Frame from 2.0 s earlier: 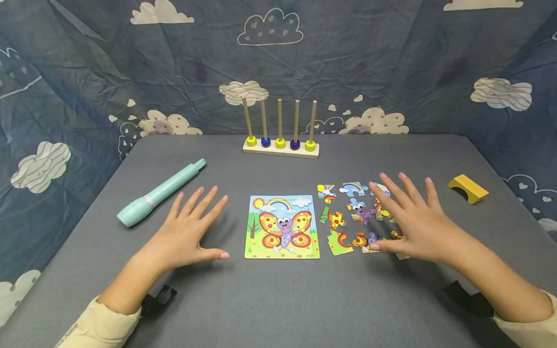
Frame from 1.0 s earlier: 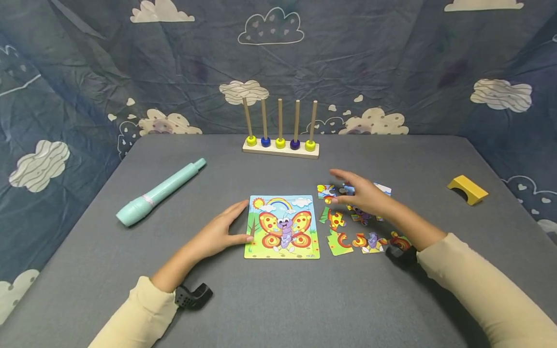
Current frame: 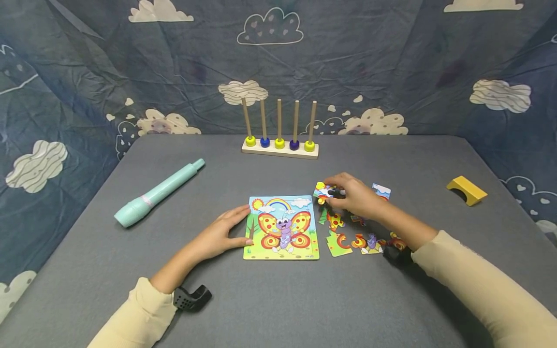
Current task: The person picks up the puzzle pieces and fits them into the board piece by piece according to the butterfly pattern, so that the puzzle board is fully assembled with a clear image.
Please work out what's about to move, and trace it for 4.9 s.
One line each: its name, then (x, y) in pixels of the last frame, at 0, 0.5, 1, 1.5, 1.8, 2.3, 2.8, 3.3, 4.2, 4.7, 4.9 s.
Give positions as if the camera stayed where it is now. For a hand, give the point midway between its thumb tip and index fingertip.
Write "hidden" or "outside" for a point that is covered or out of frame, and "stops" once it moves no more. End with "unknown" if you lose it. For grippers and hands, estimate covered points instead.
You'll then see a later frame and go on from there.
sun corner puzzle piece: (323, 191) (277, 208) (262, 206) stops
rainbow puzzle piece: (352, 189) (352, 189) (352, 189) (352, 189) (352, 189) (352, 189) (352, 189) (351, 189) (340, 178) (286, 202) (278, 206)
right hand: (331, 192) (290, 209) (277, 213) (271, 208) (273, 203) (340, 166) (366, 174) (363, 186) (349, 181) (299, 203) (292, 207)

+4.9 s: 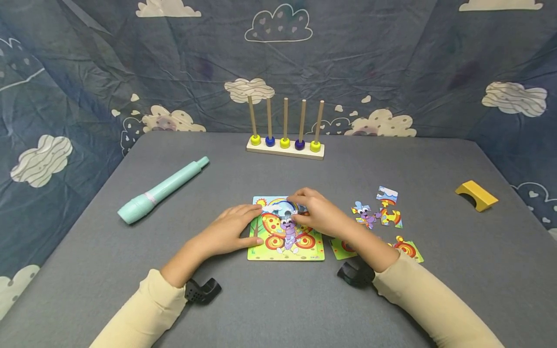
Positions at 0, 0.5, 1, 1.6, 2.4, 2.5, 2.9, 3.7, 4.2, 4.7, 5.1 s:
cloud corner puzzle piece: (387, 195) (387, 195) (387, 195) (387, 195) (387, 195) (387, 195) (389, 193) (313, 205) (303, 205) stops
left hand: (271, 224) (279, 220) (278, 219) (279, 219) (278, 219) (278, 219) (278, 219) (280, 218) (289, 219) (300, 224) (288, 218)
right hand: (297, 208) (293, 208) (292, 210) (362, 174) (397, 192) (396, 194) (397, 193) (323, 206) (312, 209) (307, 212) (310, 205)

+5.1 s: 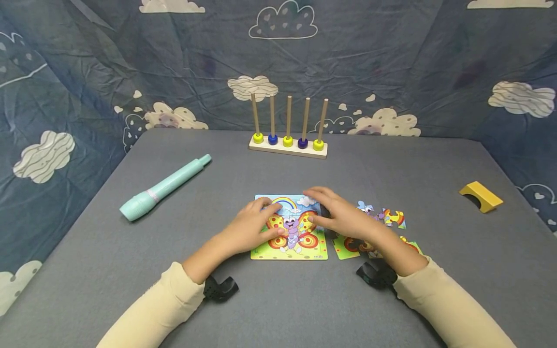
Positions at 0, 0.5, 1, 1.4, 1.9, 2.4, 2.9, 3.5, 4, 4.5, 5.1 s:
tree and wing puzzle piece: (340, 221) (340, 221) (340, 221) (339, 220) (339, 218) (336, 212) (289, 219) (269, 224) stops
left hand: (290, 217) (263, 217) (265, 225) unknown
right hand: (313, 205) (335, 197) (349, 214) (348, 217) (345, 217) (342, 214) (297, 220) (279, 225) (277, 224) (284, 220) (355, 200)

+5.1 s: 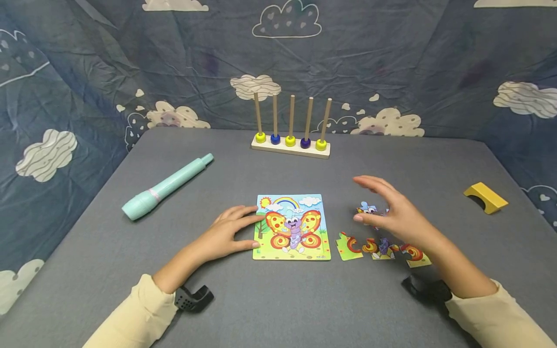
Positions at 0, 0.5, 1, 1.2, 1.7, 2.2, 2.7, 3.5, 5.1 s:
butterfly face puzzle piece: (371, 212) (371, 212) (373, 214) (374, 215) (352, 214) (301, 227) (293, 224) stops
right hand: (359, 200) (373, 211) (375, 214) (375, 213) (353, 213) (305, 222) (295, 225) (295, 222) (394, 217)

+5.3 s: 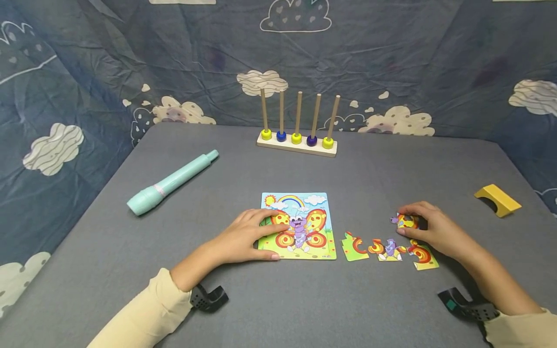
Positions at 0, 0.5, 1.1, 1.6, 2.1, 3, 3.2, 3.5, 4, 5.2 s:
spotted wing puzzle piece: (406, 220) (400, 214) (323, 220) (315, 225) (315, 226) (319, 223) stops
grassy corner puzzle piece: (355, 247) (355, 247) (355, 247) (355, 247) (355, 247) (355, 247) (355, 247) (357, 251) (346, 242) (275, 245)
right hand: (403, 221) (396, 214) (323, 220) (312, 225) (313, 225) (359, 237) (361, 240) (361, 245) (349, 239) (282, 242)

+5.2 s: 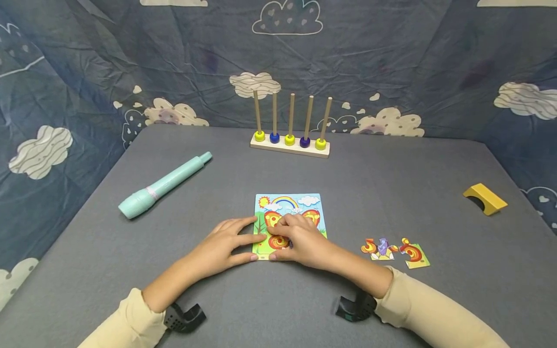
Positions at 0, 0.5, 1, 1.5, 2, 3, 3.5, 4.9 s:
butterfly body puzzle piece: (380, 248) (380, 248) (380, 248) (380, 248) (379, 248) (305, 242) (290, 244) (291, 244)
right hand: (276, 243) (320, 233) (386, 241) (384, 245) (379, 249) (310, 243) (293, 245) (383, 228)

